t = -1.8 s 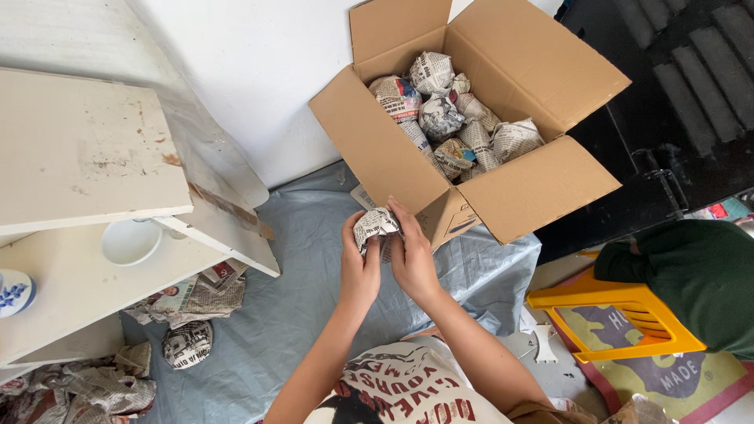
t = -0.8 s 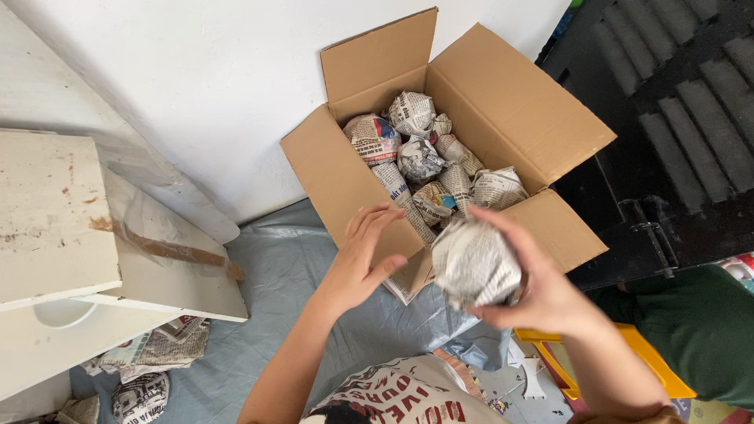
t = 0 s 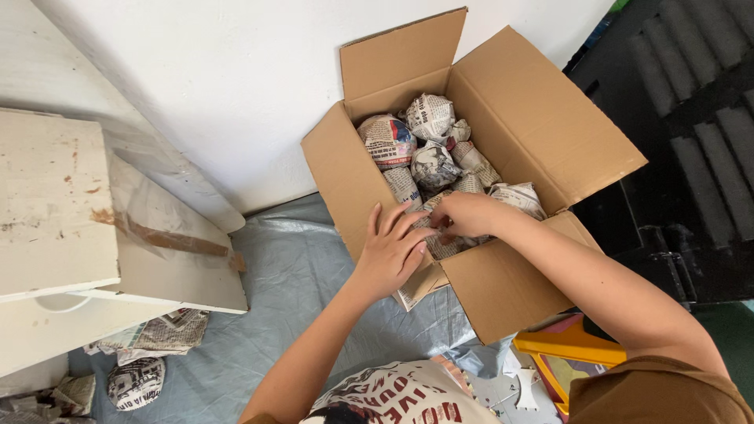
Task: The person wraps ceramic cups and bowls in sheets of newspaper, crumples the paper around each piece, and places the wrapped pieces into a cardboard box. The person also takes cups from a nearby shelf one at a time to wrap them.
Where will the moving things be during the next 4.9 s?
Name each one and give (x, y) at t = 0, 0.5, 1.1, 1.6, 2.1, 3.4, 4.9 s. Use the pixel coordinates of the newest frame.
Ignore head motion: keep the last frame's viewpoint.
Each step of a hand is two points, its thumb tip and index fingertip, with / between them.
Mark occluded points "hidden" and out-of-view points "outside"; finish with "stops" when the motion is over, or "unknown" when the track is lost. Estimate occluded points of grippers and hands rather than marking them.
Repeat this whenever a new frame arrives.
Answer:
large newspaper sheet with red headline: (177, 319) (177, 319) (177, 319) (177, 319) (170, 321) (248, 332) (281, 333)
left hand: (421, 245)/(431, 232) (362, 291)/(363, 265) (255, 365)/(259, 352) (159, 345)/(145, 329) (140, 335)/(145, 324) (109, 342)/(104, 321) (237, 389)/(250, 375)
right hand: (444, 243)/(437, 228) (449, 267)/(437, 234) (298, 356)/(281, 342) (246, 388)/(239, 377) (254, 392)/(250, 386) (236, 344)/(247, 340) (244, 399)/(250, 381)

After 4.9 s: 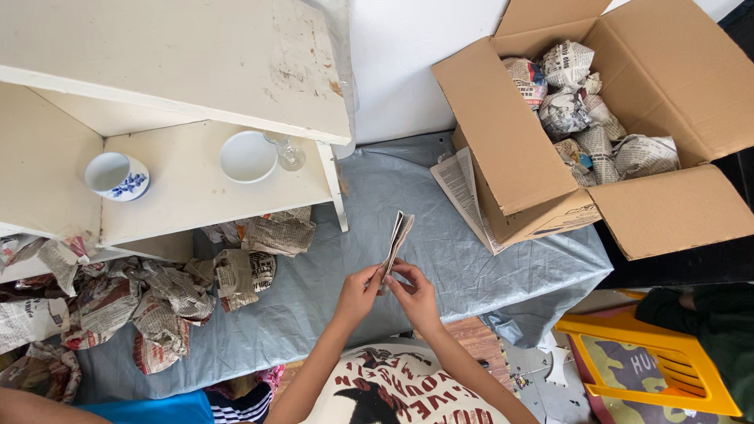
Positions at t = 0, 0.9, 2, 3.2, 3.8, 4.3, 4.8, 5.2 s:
large newspaper sheet with red headline: (396, 245) (417, 244) (388, 251) (407, 248) (429, 246) (417, 252) stops
white cup with blue floral pattern: (117, 177) (117, 177) (117, 177) (117, 177) (117, 177) (121, 173) (248, 238) (419, 258)
left hand: (380, 272)/(388, 265) (408, 284)/(395, 248) (385, 238)/(384, 248) (355, 282)/(360, 286) (305, 282)/(302, 273) (142, 189)/(119, 172) (268, 262)/(257, 257) (416, 274)/(417, 265)
right hand: (388, 281)/(391, 269) (434, 256)/(422, 253) (414, 253)/(410, 250) (433, 267)/(444, 246) (365, 291)/(365, 253) (344, 299)/(340, 260) (358, 299)/(348, 264) (354, 295)/(344, 268)

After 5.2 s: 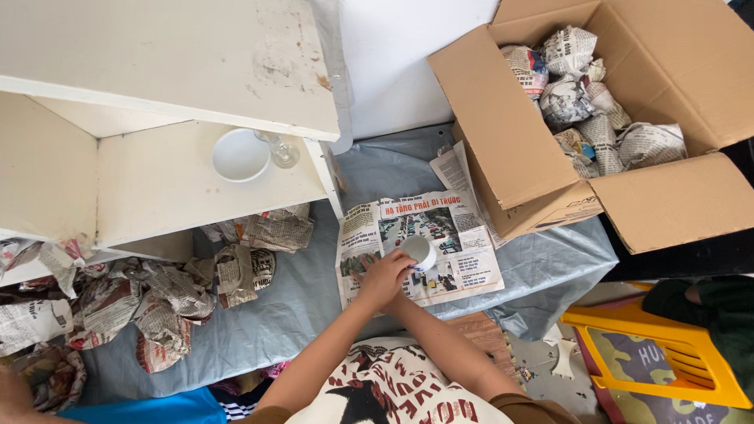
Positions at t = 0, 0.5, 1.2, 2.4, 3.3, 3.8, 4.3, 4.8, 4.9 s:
large newspaper sheet with red headline: (417, 247) (427, 247) (422, 247) (410, 231) (409, 221) (407, 220) (410, 224) (415, 229) (417, 222)
left hand: (414, 270)/(415, 261) (407, 268)/(418, 265) (417, 265)/(421, 261) (405, 258)/(408, 239) (425, 268)/(427, 253) (419, 250)/(416, 236) (412, 246)/(394, 233) (411, 227)/(409, 226) (416, 228)/(415, 227)
right hand: (351, 292)/(341, 265) (406, 295)/(404, 289) (470, 271)/(471, 272) (426, 280)/(423, 260) (425, 267)/(420, 255) (421, 278)/(423, 251) (420, 266)/(418, 259) (427, 271)/(421, 261) (426, 269)/(420, 259)

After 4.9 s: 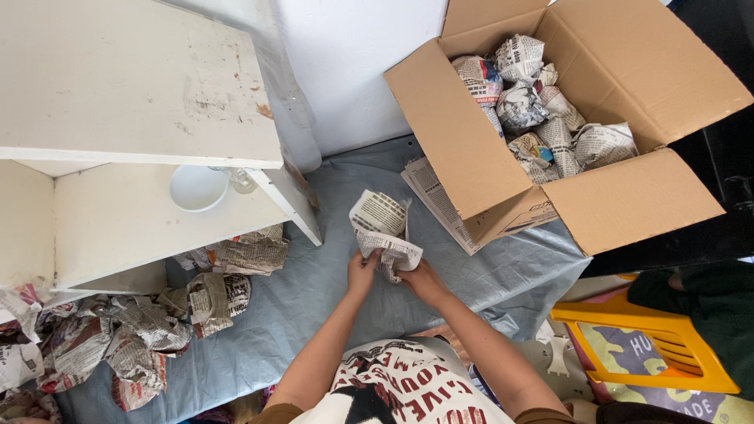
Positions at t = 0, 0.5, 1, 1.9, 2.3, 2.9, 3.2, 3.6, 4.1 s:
large newspaper sheet with red headline: (384, 236) (389, 245) (402, 237) (404, 244) (404, 247) (405, 254) (410, 251) (406, 250) (393, 219)
left hand: (382, 242)/(382, 241) (400, 276)/(395, 265) (399, 264)/(392, 258) (391, 248)/(392, 243) (404, 203)/(415, 208) (409, 251)/(392, 243) (399, 244)/(389, 234) (409, 247)/(398, 237) (391, 228)/(376, 210)
right hand: (398, 281)/(392, 271) (394, 276)/(390, 267) (423, 235)/(424, 229) (407, 256)/(405, 232) (406, 254)/(405, 238) (406, 255)/(398, 243) (402, 260)/(400, 251) (405, 252)/(405, 239) (399, 226)/(391, 198)

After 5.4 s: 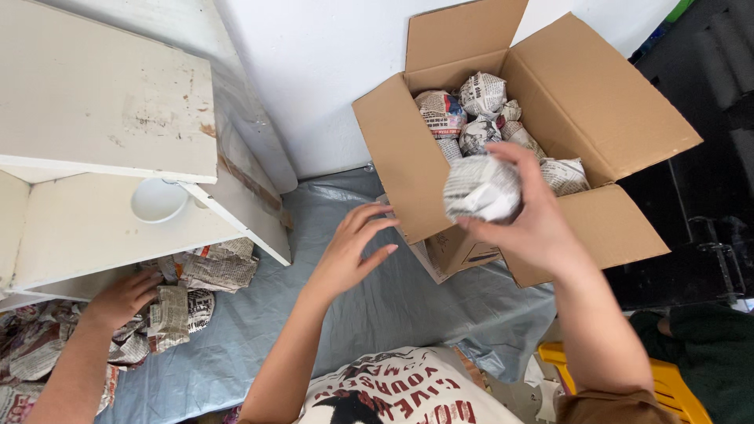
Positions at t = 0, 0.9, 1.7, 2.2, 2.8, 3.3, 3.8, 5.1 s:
large newspaper sheet with red headline: (482, 190) (465, 165) (471, 169) (471, 162) stops
small newspaper sheet with orange headline: (219, 270) (219, 270) (219, 270) (219, 270) (219, 270) (211, 264) (225, 284) (280, 309)
folded newspaper strip: hidden hidden hidden hidden hidden (234, 249) (244, 263) (237, 255)
left hand: (393, 250)/(393, 219) (415, 263)/(418, 238) (422, 256)/(427, 233) (383, 262)/(385, 246) (294, 299)/(293, 288) (208, 262)/(212, 254) (216, 291)/(199, 286) (257, 325)/(255, 312)
right hand: (463, 225)/(489, 155) (466, 181)/(454, 149) (478, 176)/(475, 153) (494, 215)/(487, 182) (349, 289)/(333, 272) (296, 314)/(290, 309) (252, 304)/(256, 274) (293, 299)/(296, 282)

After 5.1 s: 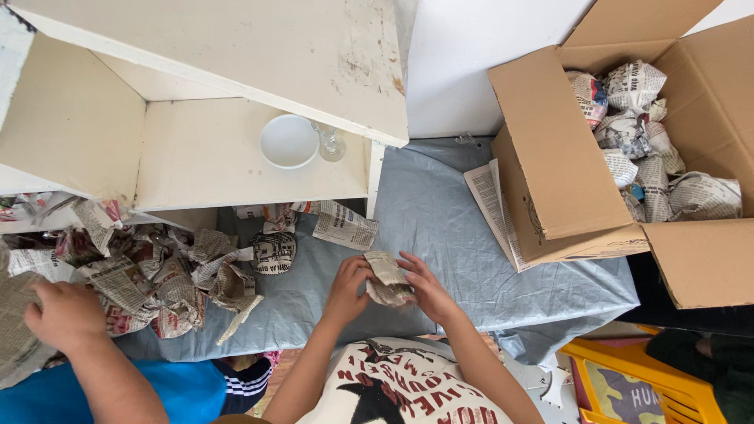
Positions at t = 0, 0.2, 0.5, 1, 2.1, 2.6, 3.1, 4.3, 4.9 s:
small newspaper sheet with orange headline: (388, 279) (379, 278) (373, 270) (383, 258) (392, 276) (375, 280) (389, 274) (421, 266) (417, 256)
small clear stemmed glass: (330, 143) (330, 143) (330, 143) (330, 143) (330, 143) (332, 126) (366, 240) (386, 269) hidden
left hand: (368, 291)/(371, 279) (368, 286)/(369, 268) (372, 283)/(366, 272) (350, 266)/(350, 260) (359, 290)/(359, 274) (364, 300)/(358, 273) (369, 305)/(367, 275) (390, 265)/(383, 251) (402, 263)/(388, 265)
right hand: (411, 274)/(403, 254) (392, 292)/(390, 262) (385, 295)/(383, 266) (394, 278)/(393, 273) (367, 251)/(368, 236) (310, 140)/(334, 113) (352, 257)/(348, 233) (384, 272)/(382, 264) (413, 297)/(418, 288)

